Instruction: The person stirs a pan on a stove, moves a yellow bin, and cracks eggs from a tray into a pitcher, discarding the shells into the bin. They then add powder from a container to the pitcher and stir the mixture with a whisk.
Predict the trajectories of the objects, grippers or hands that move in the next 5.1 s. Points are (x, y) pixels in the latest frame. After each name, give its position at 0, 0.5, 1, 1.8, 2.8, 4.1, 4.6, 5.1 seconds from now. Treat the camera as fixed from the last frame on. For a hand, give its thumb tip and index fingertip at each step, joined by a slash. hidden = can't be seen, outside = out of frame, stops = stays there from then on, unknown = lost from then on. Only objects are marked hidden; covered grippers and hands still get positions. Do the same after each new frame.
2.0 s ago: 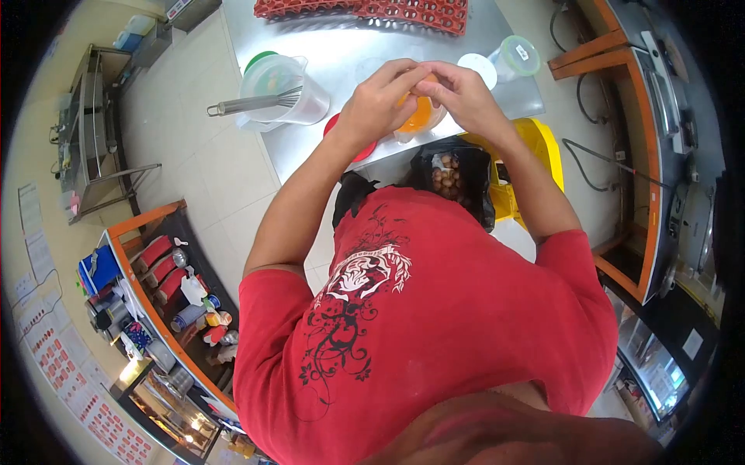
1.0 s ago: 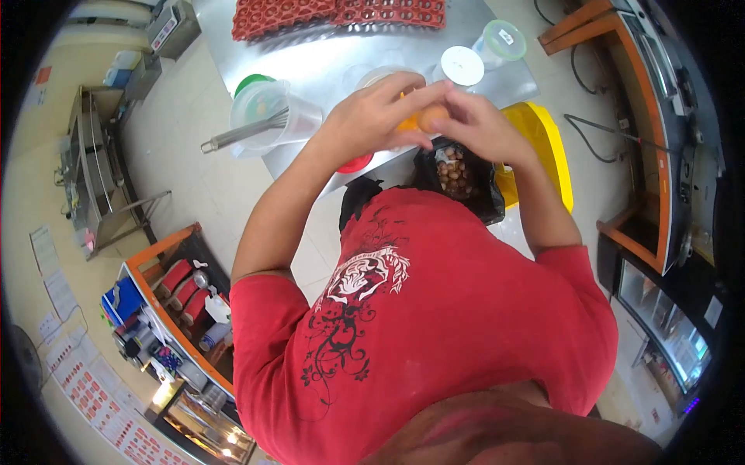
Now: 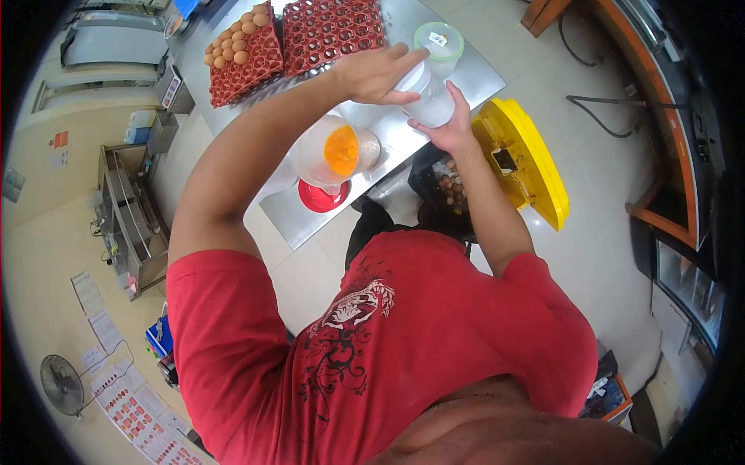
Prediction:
white screw lid: (410, 77) (408, 61) (384, 78) (364, 71) stops
clear screw-top jar of white powder: (428, 101) (427, 92) (434, 109) (409, 83) stops
translucent green lid: (439, 42) (439, 42) (439, 42) (439, 42) (474, 48) (407, 55) stops
translucent plastic powder tub: (438, 62) (438, 62) (438, 62) (438, 62) (441, 44) (274, 185) (275, 222) (280, 214)
blue measuring spoon: hidden hidden hidden hidden (445, 43) (260, 202) (270, 248) (273, 238)
powder-coated blue measuring spoon: hidden hidden (433, 104) (417, 85) (417, 85) hidden hidden hidden
left hand: (414, 97)/(420, 54) (414, 77)/(416, 39) (394, 81)/(388, 45) (400, 77)/(434, 24) (450, 12)/(418, 14) (286, 219)/(221, 190) (283, 265)/(239, 214) (288, 255)/(244, 206)
right hand: (450, 81)/(420, 79) (454, 84)/(426, 74) (467, 105)/(436, 93) (456, 76)/(470, 43) (482, 47)/(474, 38) (293, 205)/(276, 202) (281, 231)/(274, 223) (283, 229)/(274, 228)

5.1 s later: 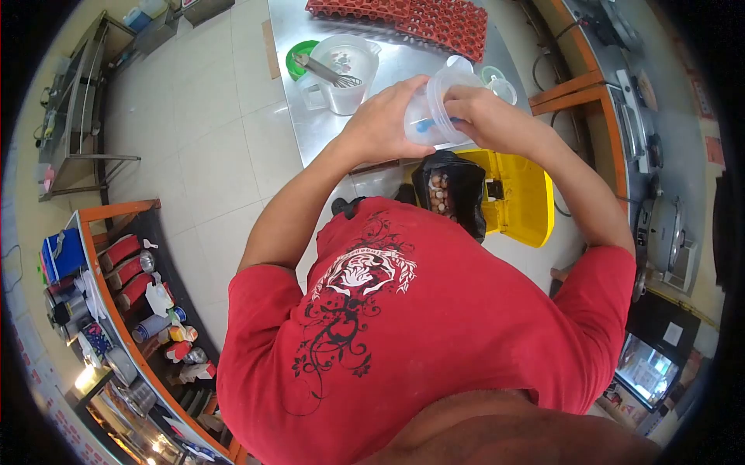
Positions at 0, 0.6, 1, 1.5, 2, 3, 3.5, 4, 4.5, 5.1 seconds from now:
translucent plastic powder tub: (440, 109) (456, 107) (459, 105) (463, 104) (434, 106) (431, 124) (438, 115) (423, 105) (497, 114) (522, 101)
blue measuring spoon: (427, 124) (434, 120) (458, 114) (450, 113) (443, 115) (420, 138) (458, 119) (493, 91) (479, 116) (524, 101)
left hand: (426, 150)/(423, 77) (447, 144)/(439, 77) (450, 139)/(441, 77) (451, 141)/(447, 81) (426, 142)/(418, 78) (424, 154)/(428, 91) (426, 147)/(424, 84) (424, 139)/(408, 78) (488, 153)/(479, 79) (449, 87)/(413, 33)
right hand: (457, 120)/(448, 114) (471, 112)/(469, 106) (476, 100)/(484, 115) (470, 110)/(473, 111) (458, 107)/(467, 125) (443, 133)/(450, 128) (473, 112)/(484, 129) (508, 93)/(515, 104) (504, 142)/(503, 80) (519, 109)/(527, 73)

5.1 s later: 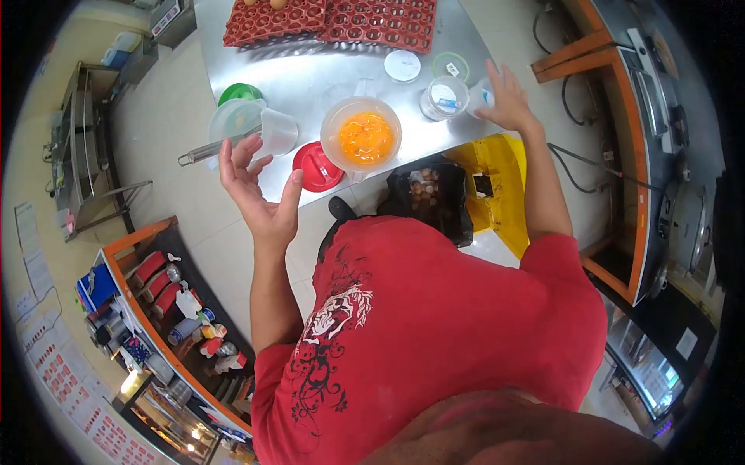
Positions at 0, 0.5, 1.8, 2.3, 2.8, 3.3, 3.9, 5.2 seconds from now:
clear screw-top jar of white powder: (445, 99) (440, 105) (221, 231) (209, 226) (239, 216) (266, 210) (305, 191) (438, 152)
powder-coated blue measuring spoon: (447, 103) hidden (229, 243) (218, 233) (254, 217) (293, 200) (341, 180) (424, 159)
left hand: (296, 170)/(225, 138) (301, 187)/(236, 148) (235, 242)/(197, 225) (234, 235)/(178, 222) (259, 228)/(208, 205) (281, 227)/(234, 194) (323, 214)/(273, 173) (344, 228)/(302, 181)
right hand: (479, 108)/(484, 58) (457, 114)/(438, 77) (231, 239)/(234, 231) (228, 230)/(236, 235) (258, 221)/(247, 220) (309, 196)/(305, 192) (368, 176)/(361, 171) (462, 186)/(456, 108)

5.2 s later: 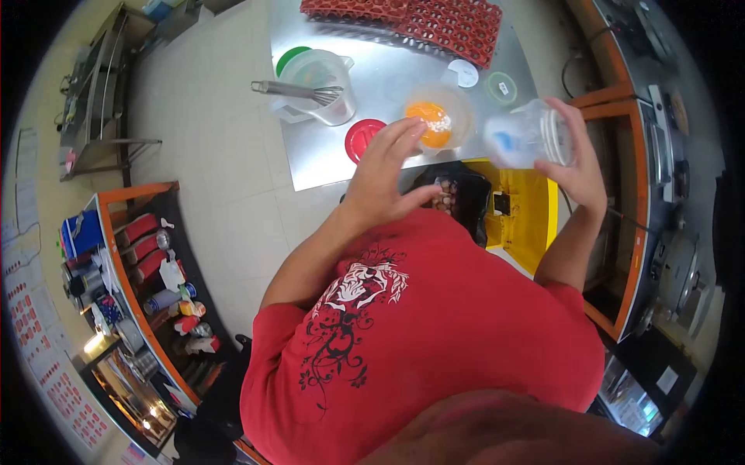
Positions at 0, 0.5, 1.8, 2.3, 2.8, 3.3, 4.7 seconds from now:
clear screw-top jar of white powder: (527, 135) (496, 115) stops
powder-coated blue measuring spoon: (506, 142) hidden hidden (502, 117) stops
metal whisk: (298, 92) (296, 91) (446, 88) (442, 99) (476, 91) (453, 90) (454, 87)
left hand: (432, 185)/(421, 122) (278, 82)/(253, 72) (450, 84)/(440, 45) (412, 50)/(409, 22) (452, 67)/(451, 27) (420, 47)/(419, 22) (444, 85)/(443, 30)
right hand: (538, 167)/(543, 106) (500, 115)/(514, 78) (469, 70)/(462, 53) (473, 73)/(442, 44) (517, 55)/(472, 24) (499, 57)/(452, 32) (479, 62)/(450, 34)

